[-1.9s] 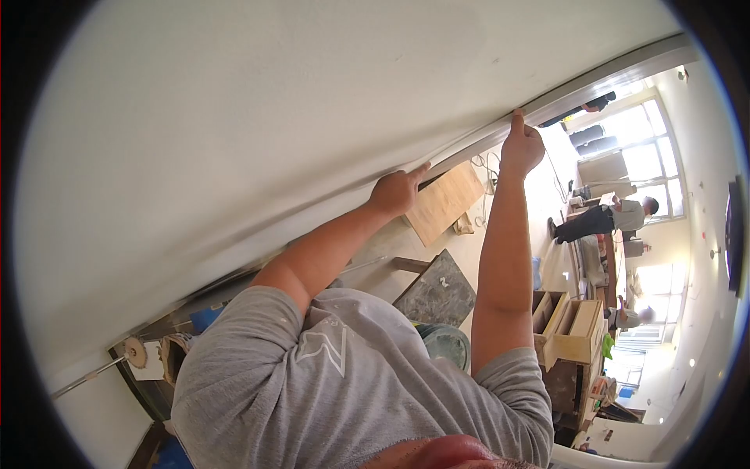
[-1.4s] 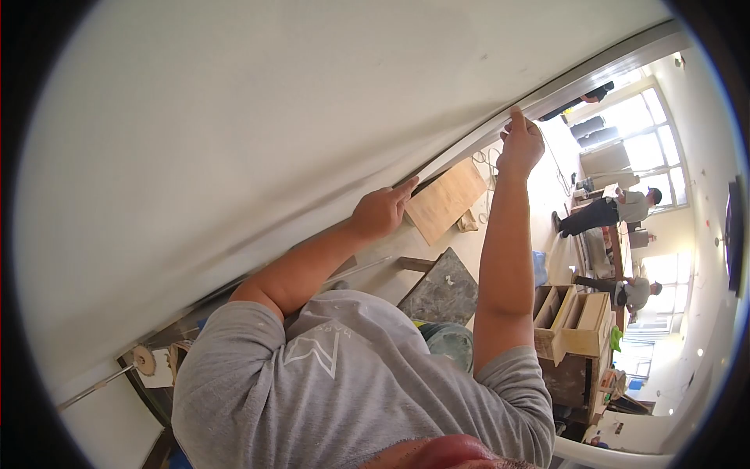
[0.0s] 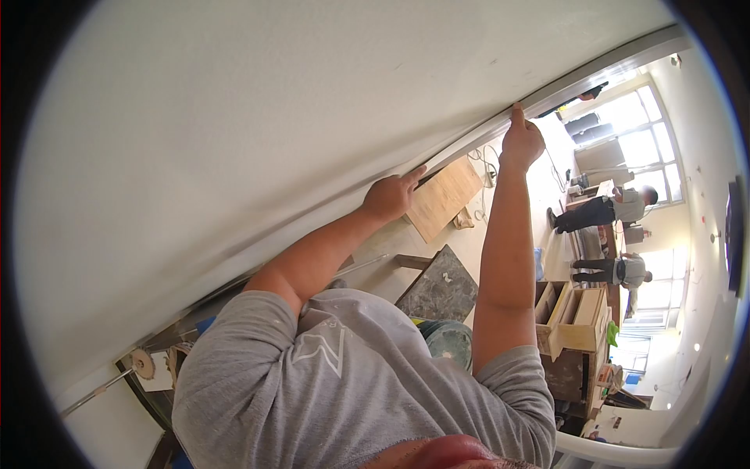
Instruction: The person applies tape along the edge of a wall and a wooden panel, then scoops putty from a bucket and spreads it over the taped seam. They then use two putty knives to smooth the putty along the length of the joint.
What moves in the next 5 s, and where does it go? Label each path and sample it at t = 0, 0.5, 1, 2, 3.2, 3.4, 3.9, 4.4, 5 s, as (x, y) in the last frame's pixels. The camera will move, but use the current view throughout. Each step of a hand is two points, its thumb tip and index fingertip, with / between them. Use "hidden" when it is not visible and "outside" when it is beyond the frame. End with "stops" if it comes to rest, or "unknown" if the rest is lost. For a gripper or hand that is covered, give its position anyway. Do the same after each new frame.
left hand: (413, 187)/(422, 168) (405, 195)/(418, 173) (412, 185)/(422, 165) (433, 170)/(440, 154) stops
right hand: (514, 105)/(510, 126) (523, 103)/(524, 116) (526, 100)/(528, 116) (512, 107)/(515, 122) (496, 118)/(500, 131) (496, 118)/(500, 132) (494, 120)/(498, 132) (481, 128)/(488, 137) (469, 135)/(476, 145)

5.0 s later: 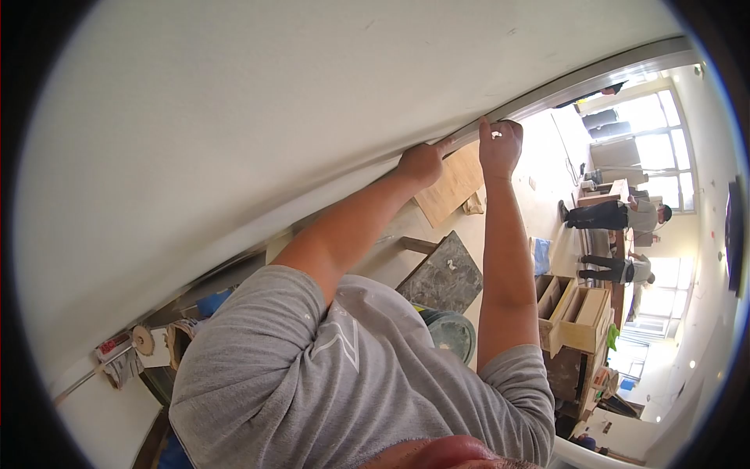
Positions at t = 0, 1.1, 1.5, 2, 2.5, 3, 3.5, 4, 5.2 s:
masking tape roll: hidden hidden hidden hidden hidden (397, 171) (378, 184) hidden hidden
left hand: (437, 156)/(449, 138) (438, 159)/(451, 138) (434, 168)/(444, 141) (407, 177)/(415, 155) (404, 178)/(415, 162) (397, 178)/(406, 168) (376, 190)/(377, 175) (372, 192)/(379, 183) (361, 206)/(365, 192)
right hand: (482, 121)/(490, 132) (467, 131)/(476, 140) (464, 132)/(474, 137) (461, 130)/(471, 136) (465, 130)/(475, 135) (463, 127)/(476, 133) (463, 123)/(481, 126) (465, 122)/(481, 131) (474, 118)/(492, 127)

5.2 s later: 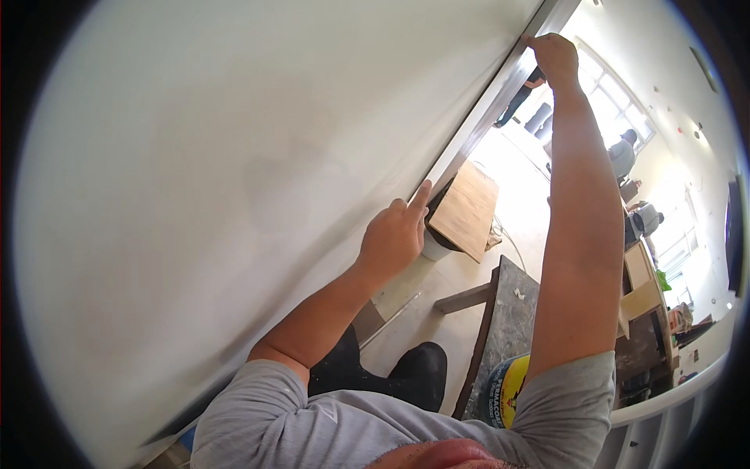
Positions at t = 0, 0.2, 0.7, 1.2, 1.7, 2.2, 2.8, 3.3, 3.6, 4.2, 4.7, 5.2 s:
left hand: (422, 216)/(426, 184) (414, 221)/(419, 186) (421, 202)/(420, 172) (430, 192)/(429, 164) (434, 189)/(431, 164) stops
right hand: (521, 36)/(537, 49) (522, 38)/(535, 49) (519, 41)/(529, 54) (511, 56)/(519, 69) (508, 59)/(520, 71) (503, 64)/(516, 74) (494, 76)/(510, 84) (487, 90)/(506, 88) (482, 100)/(504, 88) (480, 101)/(502, 89) unknown

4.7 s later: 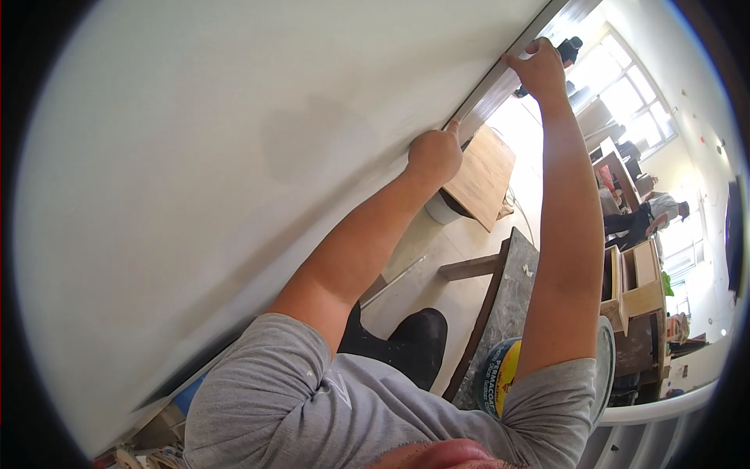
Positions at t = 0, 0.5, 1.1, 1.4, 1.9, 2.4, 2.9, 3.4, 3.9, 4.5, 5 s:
left hand: (447, 145)/(448, 121) (448, 144)/(450, 120) (443, 150)/(451, 120) (444, 151)/(449, 120) (441, 155)/(444, 127) (442, 151)/(447, 125) (442, 153)/(444, 128) (398, 202)/(403, 180) (411, 187)/(413, 168) stops

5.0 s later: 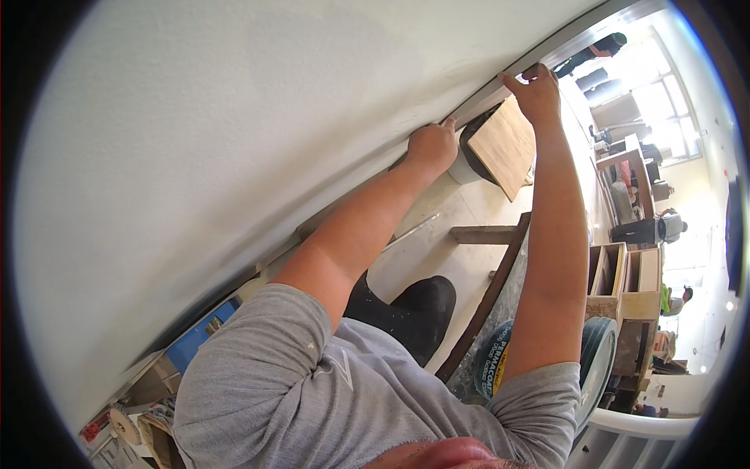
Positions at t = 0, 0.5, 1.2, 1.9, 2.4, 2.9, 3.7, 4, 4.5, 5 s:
left hand: (445, 136)/(449, 118) (442, 139)/(449, 118) (414, 165)/(419, 147) (421, 155)/(427, 138) (421, 155)/(428, 138) (420, 154)/(427, 138) (419, 157)/(425, 139) (403, 174)/(405, 153) (401, 176)/(404, 160) (404, 170)/(408, 154)
right hand: (503, 78)/(527, 74) (474, 103)/(495, 100) (458, 113)/(480, 112) (458, 113)/(479, 111) (457, 114)/(479, 112) (457, 115)/(478, 111) (440, 128)/(460, 123) (439, 129)/(460, 125) (437, 131)/(459, 125) (433, 134)/(455, 129)

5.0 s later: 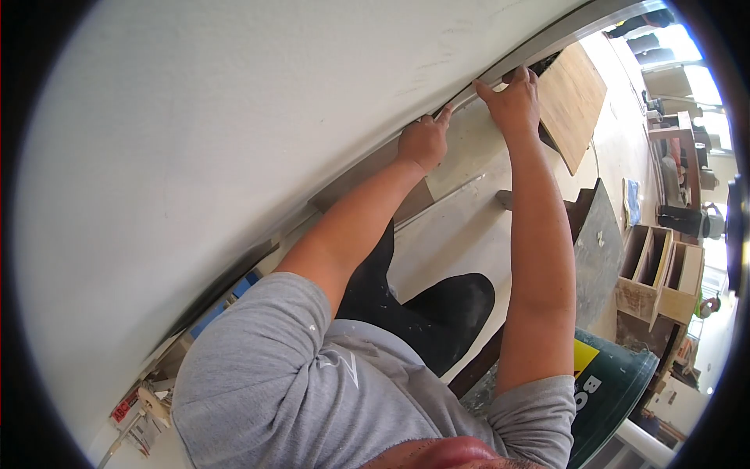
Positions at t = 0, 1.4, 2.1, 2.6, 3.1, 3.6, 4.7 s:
thin gray-brown board: (387, 188) (387, 188) (400, 195) (460, 248) (611, 227) (617, 116) hidden
left hand: (441, 129)/(447, 108) (340, 224)/(328, 206) (327, 215)/(318, 214) (321, 224)/(332, 216) (516, 160)/(538, 158) (623, 89)/(617, 81) (447, 188)/(442, 173)
right hand: (479, 85)/(508, 79) (458, 98)/(478, 99) (477, 216)/(486, 219) (467, 229)/(472, 233) (472, 238)/(476, 243) (475, 240)/(477, 245) (475, 228)/(478, 233)

